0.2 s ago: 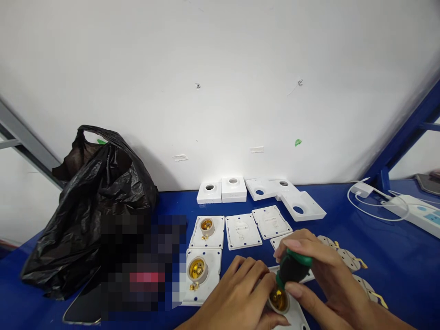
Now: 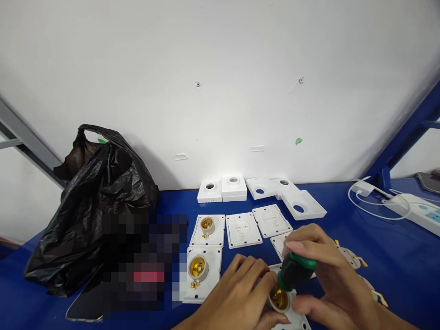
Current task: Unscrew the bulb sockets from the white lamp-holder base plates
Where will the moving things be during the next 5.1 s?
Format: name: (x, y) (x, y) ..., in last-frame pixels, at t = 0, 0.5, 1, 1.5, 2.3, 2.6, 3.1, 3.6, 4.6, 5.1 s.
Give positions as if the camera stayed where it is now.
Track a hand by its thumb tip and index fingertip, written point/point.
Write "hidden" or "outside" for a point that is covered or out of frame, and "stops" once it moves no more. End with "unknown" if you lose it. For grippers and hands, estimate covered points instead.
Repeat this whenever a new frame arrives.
green and black screwdriver: (294, 270) (292, 273) (291, 268) (307, 258) (305, 263) (305, 267) (289, 252) (291, 277) (301, 286) (299, 278)
left hand: (291, 321)/(276, 291) (287, 321)/(278, 286) (285, 315)/(279, 285) (288, 312)/(281, 284) (288, 315)/(281, 284) (288, 313)/(280, 288) (287, 312)/(281, 285) stops
right hand: (298, 295)/(293, 251) (291, 298)/(281, 253) (296, 288)/(283, 248) (298, 260)/(307, 229) (287, 267)/(302, 240) (285, 270)/(303, 247) (296, 257)/(280, 224) (292, 291)/(282, 260) (299, 303)/(299, 271) (297, 296)/(295, 259)

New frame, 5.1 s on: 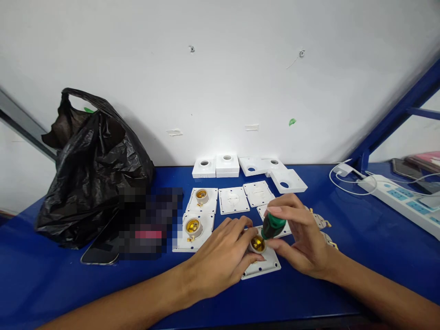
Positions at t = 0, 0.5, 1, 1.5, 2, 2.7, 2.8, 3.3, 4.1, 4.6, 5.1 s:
green and black screwdriver: (272, 225) (295, 212) (312, 165) (313, 173) (317, 172) (321, 172) (321, 172) (313, 177) (287, 179) (290, 180) (291, 176)
ceramic and brass bulb socket: (257, 244) (256, 241) (269, 234) (300, 248) (302, 242) (302, 235) stops
white square base plate: (261, 256) (261, 256) (279, 255) (279, 255) (279, 255) (279, 255) (279, 255) (250, 245) (243, 226) (220, 222) (220, 222)
ceramic and brass bulb socket: (201, 196) (201, 196) (201, 196) (201, 196) (201, 196) (201, 196) (201, 196) (201, 196) (201, 196) (204, 195) (217, 191)
white square base plate: (202, 202) (202, 202) (202, 202) (202, 202) (202, 202) (202, 202) (202, 202) (202, 202) (202, 202) (202, 202) (227, 197)
left hand: (262, 255)/(259, 240) (260, 254)/(259, 235) (260, 240)/(276, 235) (279, 264)/(318, 260) (293, 246)/(307, 240) (279, 230)/(296, 228) (275, 229)/(292, 225) (246, 268)/(256, 226) (247, 245)/(263, 237) (211, 193)/(209, 183) (225, 195)/(219, 193)
right hand: (270, 240)/(270, 208) (296, 218)/(312, 189) (310, 162)/(317, 146) (304, 172)/(310, 156) (308, 172)/(316, 156) (311, 172)/(319, 155) (312, 172)/(318, 156) (304, 178)/(310, 163) (287, 181)/(285, 170) (287, 183)/(287, 168) (289, 177)/(292, 165)

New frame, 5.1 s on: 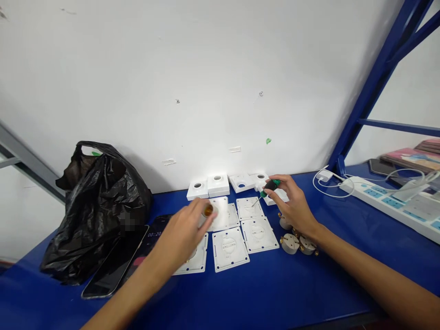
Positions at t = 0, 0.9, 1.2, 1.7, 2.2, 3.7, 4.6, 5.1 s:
green and black screwdriver: (268, 189) (264, 189) (264, 190) (262, 192) (250, 203) (267, 194) (252, 219) (274, 193)
ceramic and brass bulb socket: (207, 211) (239, 247) (239, 248) (241, 253) (243, 258) (251, 273) (233, 256) (251, 240)
white square base plate: (216, 215) (244, 258) (244, 259) (246, 265) (249, 270) (258, 287) (244, 265) (254, 249)
left hand: (213, 213)/(209, 213) (247, 253)/(243, 243) (246, 255)/(245, 247) (248, 259)/(247, 249) (251, 267)/(248, 255) (263, 291)/(257, 271) (242, 257)/(236, 249) (257, 263)/(250, 240)
right hand: (267, 190)/(267, 180) (264, 190)/(265, 181) (263, 191)/(264, 182) (261, 195)/(263, 183) (251, 206)/(249, 199) (262, 194)/(265, 190) (247, 219)/(251, 215) (268, 191)/(272, 189)

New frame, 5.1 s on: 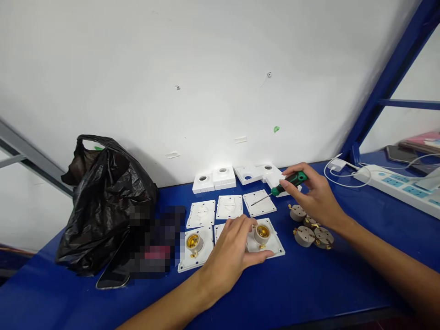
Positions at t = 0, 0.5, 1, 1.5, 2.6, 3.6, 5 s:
green and black screwdriver: (286, 183) (301, 194) (295, 208) (292, 212) (282, 203) (271, 203) (271, 210)
left hand: (268, 255)/(260, 232) (269, 292)/(264, 244) (268, 274)/(265, 257) (267, 272)/(259, 265) (264, 268)/(260, 265) stops
right hand: (279, 182)/(283, 179) (292, 181)/(297, 187) (282, 200)/(289, 207) (274, 202)/(286, 212) (269, 200)/(267, 196) (265, 212)/(266, 192) (272, 216)/(259, 201)

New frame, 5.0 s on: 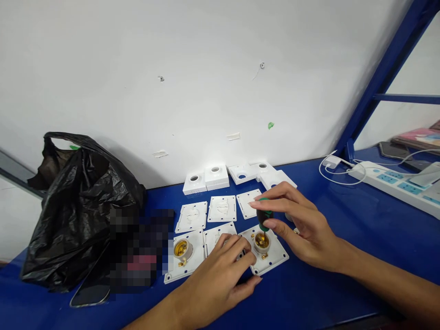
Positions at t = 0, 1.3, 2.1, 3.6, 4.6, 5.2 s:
green and black screwdriver: (264, 215) (267, 223) (266, 216) (267, 223) (265, 229) (265, 229)
right hand: (265, 221)/(250, 206) (260, 234)/(254, 219) (264, 225)/(259, 208) (266, 233)/(258, 222) (266, 242)/(254, 231) (265, 243)/(252, 231)

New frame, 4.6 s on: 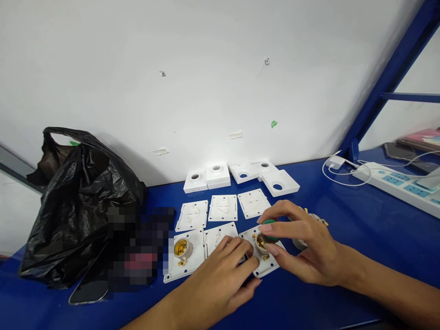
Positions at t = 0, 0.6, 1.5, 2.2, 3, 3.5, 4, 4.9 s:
green and black screwdriver: (269, 231) (270, 231) (268, 233) (266, 236) (265, 236) (265, 238) (264, 241) (263, 248)
right hand: (270, 244)/(258, 232) (269, 244)/(256, 232) (269, 246)/(256, 238) (269, 250)/(255, 248) (268, 249)/(253, 245) (269, 250)/(253, 248) (269, 251)/(253, 253) (268, 260)/(253, 262)

